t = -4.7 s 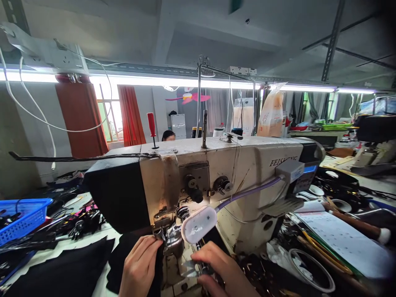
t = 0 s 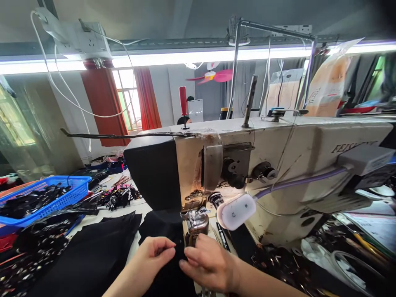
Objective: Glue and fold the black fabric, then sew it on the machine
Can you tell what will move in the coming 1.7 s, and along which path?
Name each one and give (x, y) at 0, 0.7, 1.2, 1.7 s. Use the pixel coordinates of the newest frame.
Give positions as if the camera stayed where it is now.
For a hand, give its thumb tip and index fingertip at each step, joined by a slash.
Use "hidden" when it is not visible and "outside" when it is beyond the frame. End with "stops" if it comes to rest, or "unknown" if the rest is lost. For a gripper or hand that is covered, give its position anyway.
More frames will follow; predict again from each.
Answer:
black fabric piece: (171, 271) (190, 260) (199, 282) (197, 266)
thread snips with teal grip: (209, 281) (213, 255) (219, 283) hidden
left hand: (173, 249)/(175, 249) (196, 244)/(195, 258) unknown
right hand: (189, 263)/(182, 266) (199, 247)/(191, 248) (208, 272)/(203, 275) (216, 272)/(206, 265)

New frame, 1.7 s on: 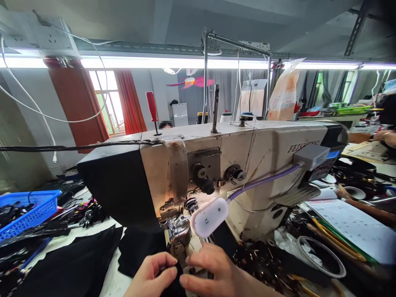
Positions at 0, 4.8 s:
black fabric piece: (173, 283) (160, 242)
left hand: (180, 264)/(176, 267) (163, 252)/(176, 244)
right hand: (194, 284)/(185, 279) (189, 245)/(186, 246)

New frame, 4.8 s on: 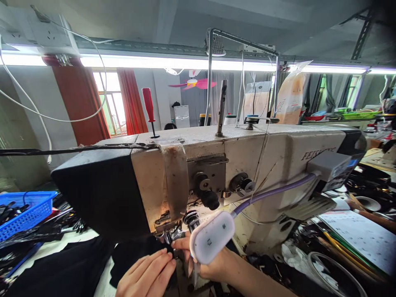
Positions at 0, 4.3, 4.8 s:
black fabric piece: (155, 257) (135, 258) (135, 258)
black fabric piece: (65, 269) (65, 269) outside
left hand: (157, 270)/(172, 260) (126, 270)/(136, 265) unknown

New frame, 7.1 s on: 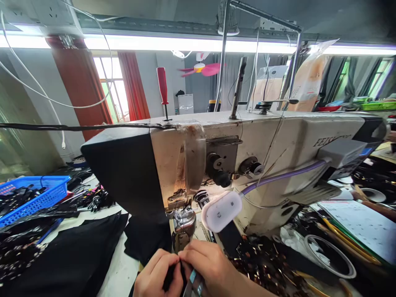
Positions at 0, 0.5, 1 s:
black fabric piece: (168, 279) (170, 289) (172, 272)
thread snips with teal grip: (194, 283) (202, 286) (210, 253)
right hand: (186, 264)/(178, 265) (191, 264)/(181, 260) (201, 240)/(201, 247)

